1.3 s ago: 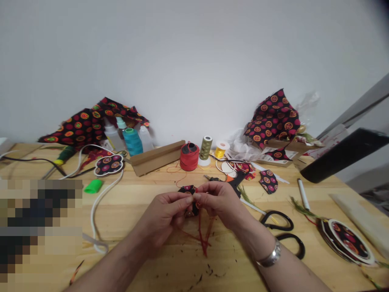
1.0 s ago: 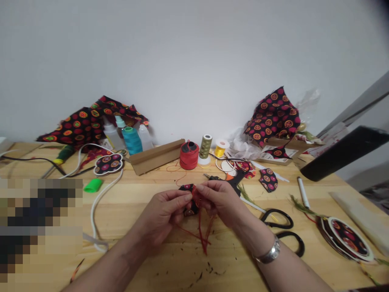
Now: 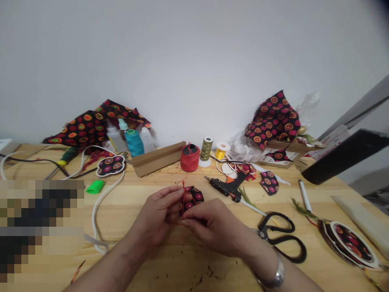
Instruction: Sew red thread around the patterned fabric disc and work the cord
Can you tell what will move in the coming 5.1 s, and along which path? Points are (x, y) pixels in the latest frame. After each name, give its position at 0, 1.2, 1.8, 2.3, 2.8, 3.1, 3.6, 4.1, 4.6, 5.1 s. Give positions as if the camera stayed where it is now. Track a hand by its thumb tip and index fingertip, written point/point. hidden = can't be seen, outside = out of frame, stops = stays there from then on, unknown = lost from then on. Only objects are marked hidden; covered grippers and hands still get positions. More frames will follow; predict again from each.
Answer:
red cord: (184, 207) (178, 216) (176, 217) (191, 220) (187, 228) (187, 228) (188, 229) (185, 230) (194, 199) (198, 199)
left hand: (186, 190)/(185, 191) (186, 190)/(181, 200) (187, 191)/(183, 197) (193, 198)/(193, 201) (195, 201)/(197, 205) (195, 200)/(198, 206) (196, 200)/(199, 204) (196, 200)/(196, 208) (193, 198)/(197, 194) (198, 204)/(199, 207)
right hand: (188, 220)/(186, 231) (195, 199)/(193, 208) (207, 217)/(211, 234) (190, 202)/(187, 192) (193, 197)/(193, 199) (195, 195)/(195, 197) (195, 193)/(192, 197) (193, 197)/(195, 200) (199, 192)/(198, 195) (201, 189)/(199, 192)

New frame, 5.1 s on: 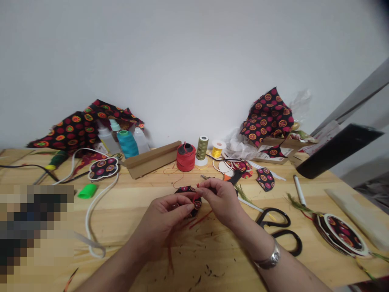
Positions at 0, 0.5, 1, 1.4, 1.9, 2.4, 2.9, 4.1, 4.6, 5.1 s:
red cord: (194, 199) (194, 197) (192, 195) (192, 195) (194, 200) (201, 206) (204, 214) (192, 200) stops
left hand: (195, 204)/(196, 207) (193, 200)/(198, 201) (190, 198)/(194, 197) (190, 197)/(193, 198) (193, 203)/(198, 204) (197, 212)/(206, 211) (207, 245)/(207, 265) (190, 200)/(196, 201) (190, 199)/(195, 209) (192, 201)/(197, 202)
right hand: (197, 189)/(196, 192) (196, 189)/(196, 193) (197, 188)/(196, 191) (196, 188)/(196, 191) (196, 186)/(198, 191) (199, 184)/(200, 192) (208, 177)/(211, 187) (191, 191)/(193, 196) (191, 191)/(193, 197) (189, 194)/(190, 198)

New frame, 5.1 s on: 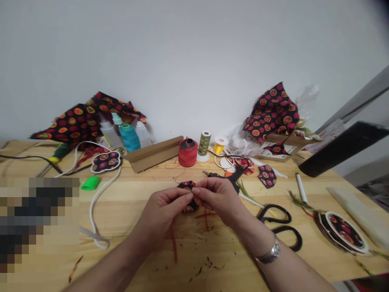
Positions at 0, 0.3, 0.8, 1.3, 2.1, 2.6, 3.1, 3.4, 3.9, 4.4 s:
red cord: (193, 195) (193, 195) (192, 190) (192, 190) (192, 190) (184, 197) (180, 223) (175, 223) (191, 191) (193, 193)
left hand: (194, 195)/(199, 196) (193, 195)/(198, 194) (190, 191)/(193, 192) (189, 190)/(191, 192) (191, 192)/(194, 191) (186, 188)/(190, 189) (183, 185)/(176, 197) (188, 190)/(189, 191) (195, 194)/(199, 195) (195, 195)/(200, 192)
right hand: (191, 188)/(192, 192) (191, 189)/(193, 193) (195, 185)/(193, 197) (196, 187)/(197, 191) (198, 183)/(201, 189) (185, 204)/(185, 214) (188, 265)/(193, 265) (201, 180)/(198, 181) (190, 192)/(190, 190) (193, 188)/(194, 191)

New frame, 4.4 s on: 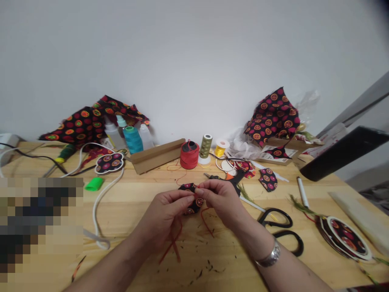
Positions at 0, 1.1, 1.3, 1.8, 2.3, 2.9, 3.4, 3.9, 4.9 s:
left hand: (197, 197)/(201, 194) (194, 194)/(197, 193) (196, 196)/(197, 196) (195, 195)/(199, 192) (195, 196)/(197, 197) (193, 193)/(197, 198) (194, 196)/(197, 202) (194, 195)/(198, 197) (194, 196)/(198, 198)

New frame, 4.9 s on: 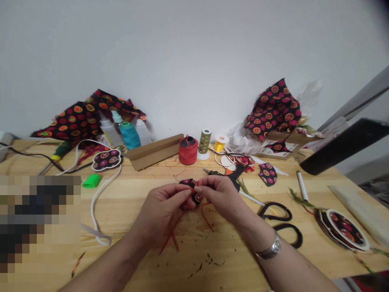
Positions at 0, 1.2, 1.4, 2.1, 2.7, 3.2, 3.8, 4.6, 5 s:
red cord: (193, 191) (193, 193) (194, 191) (202, 187) (217, 189) (242, 268) (200, 219) (196, 215) (195, 215)
left hand: (192, 191)/(196, 193) (195, 195)/(194, 196) (194, 194)/(195, 195) (193, 193)/(198, 192) (194, 206)/(199, 210) (190, 192)/(200, 190) (190, 188)/(199, 185) (195, 195)/(199, 201) (198, 199)/(204, 202)
right hand: (195, 188)/(195, 192) (195, 186)/(198, 190) (196, 185)/(199, 189) (209, 177)/(210, 180) (241, 165)/(242, 167) (243, 243)/(248, 250) (197, 195)/(200, 196) (197, 192)/(199, 195) (196, 191)/(198, 191)

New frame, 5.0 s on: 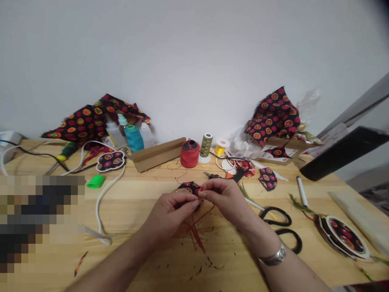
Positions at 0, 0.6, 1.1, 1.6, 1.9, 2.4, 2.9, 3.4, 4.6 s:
red cord: (196, 217) (201, 207) (205, 202) (202, 204) (200, 203) (199, 205) (200, 207) (200, 207) (170, 221)
left hand: (200, 202)/(205, 205) (195, 207)/(206, 197) (196, 210)/(204, 203) (189, 191)/(192, 178) (197, 199)/(203, 191) (197, 199)/(201, 200) (199, 200)/(203, 200) (197, 199)/(201, 200) (185, 186)/(185, 185)
right hand: (198, 194)/(200, 194) (202, 187)/(204, 189) (204, 185)/(206, 188) (198, 192)/(200, 196) (197, 195)/(197, 199) (196, 198)/(197, 198) (199, 198)/(200, 199) (198, 196)/(200, 199) outside

